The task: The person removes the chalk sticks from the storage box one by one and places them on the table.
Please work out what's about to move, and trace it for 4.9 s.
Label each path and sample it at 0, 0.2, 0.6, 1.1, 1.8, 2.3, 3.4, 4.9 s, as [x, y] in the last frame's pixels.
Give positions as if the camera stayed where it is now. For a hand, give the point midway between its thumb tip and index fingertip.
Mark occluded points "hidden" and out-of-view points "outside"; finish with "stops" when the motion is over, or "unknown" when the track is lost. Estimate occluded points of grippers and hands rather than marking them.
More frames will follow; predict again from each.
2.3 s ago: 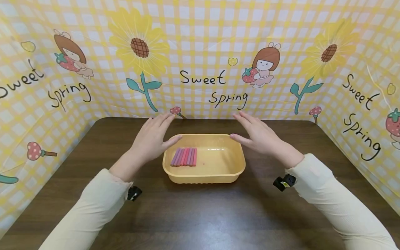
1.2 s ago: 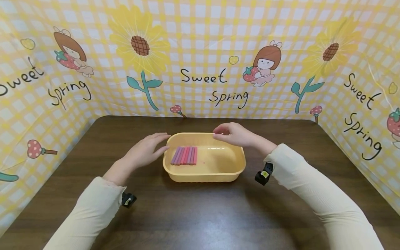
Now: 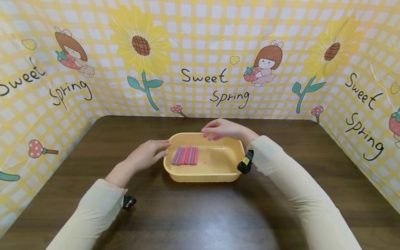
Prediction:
bright pink chalk stick: [196, 156] [196, 156] [196, 156] [196, 156] [196, 156] [196, 156] [198, 155] [209, 141]
right hand: [196, 131] [193, 133] [191, 139] [190, 144] [192, 154] [191, 156] [194, 154] [203, 142]

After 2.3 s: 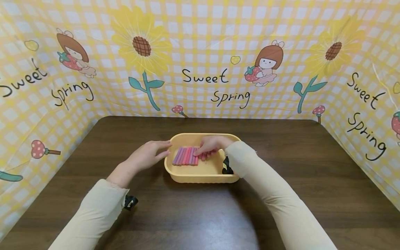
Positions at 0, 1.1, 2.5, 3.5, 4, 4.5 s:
bright pink chalk stick: [197, 156] [199, 155] [210, 141] [226, 142] [236, 143] [248, 144]
right hand: [192, 156] [194, 154] [204, 142] [220, 142] [229, 143] [240, 144]

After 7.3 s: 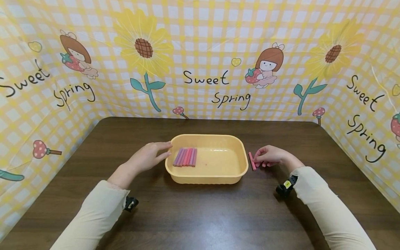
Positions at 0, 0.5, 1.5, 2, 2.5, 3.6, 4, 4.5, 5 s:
right hand: [247, 160] [247, 155] [235, 140] [223, 139] [211, 140] [198, 144] [194, 148] [192, 154] [190, 156]

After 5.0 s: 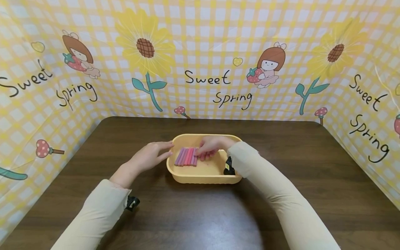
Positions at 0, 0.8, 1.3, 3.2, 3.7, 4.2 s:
mauve chalk stick: [196, 157] [196, 157] [198, 156] [211, 140] [218, 141] [224, 141]
right hand: [192, 156] [192, 157] [192, 155] [204, 139] [211, 139] [216, 140]

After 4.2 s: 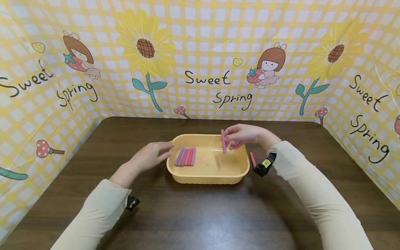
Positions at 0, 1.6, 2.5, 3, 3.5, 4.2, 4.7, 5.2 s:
mauve chalk stick: [224, 142] [237, 142] [248, 145] [256, 148] [259, 155] [259, 159] [257, 159] [256, 161]
right hand: [216, 140] [229, 141] [240, 143] [248, 147] [252, 153] [251, 157] stops

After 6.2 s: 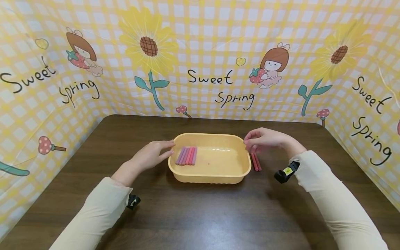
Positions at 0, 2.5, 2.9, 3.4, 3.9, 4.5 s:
right hand: [238, 143] [194, 150] [192, 153] stops

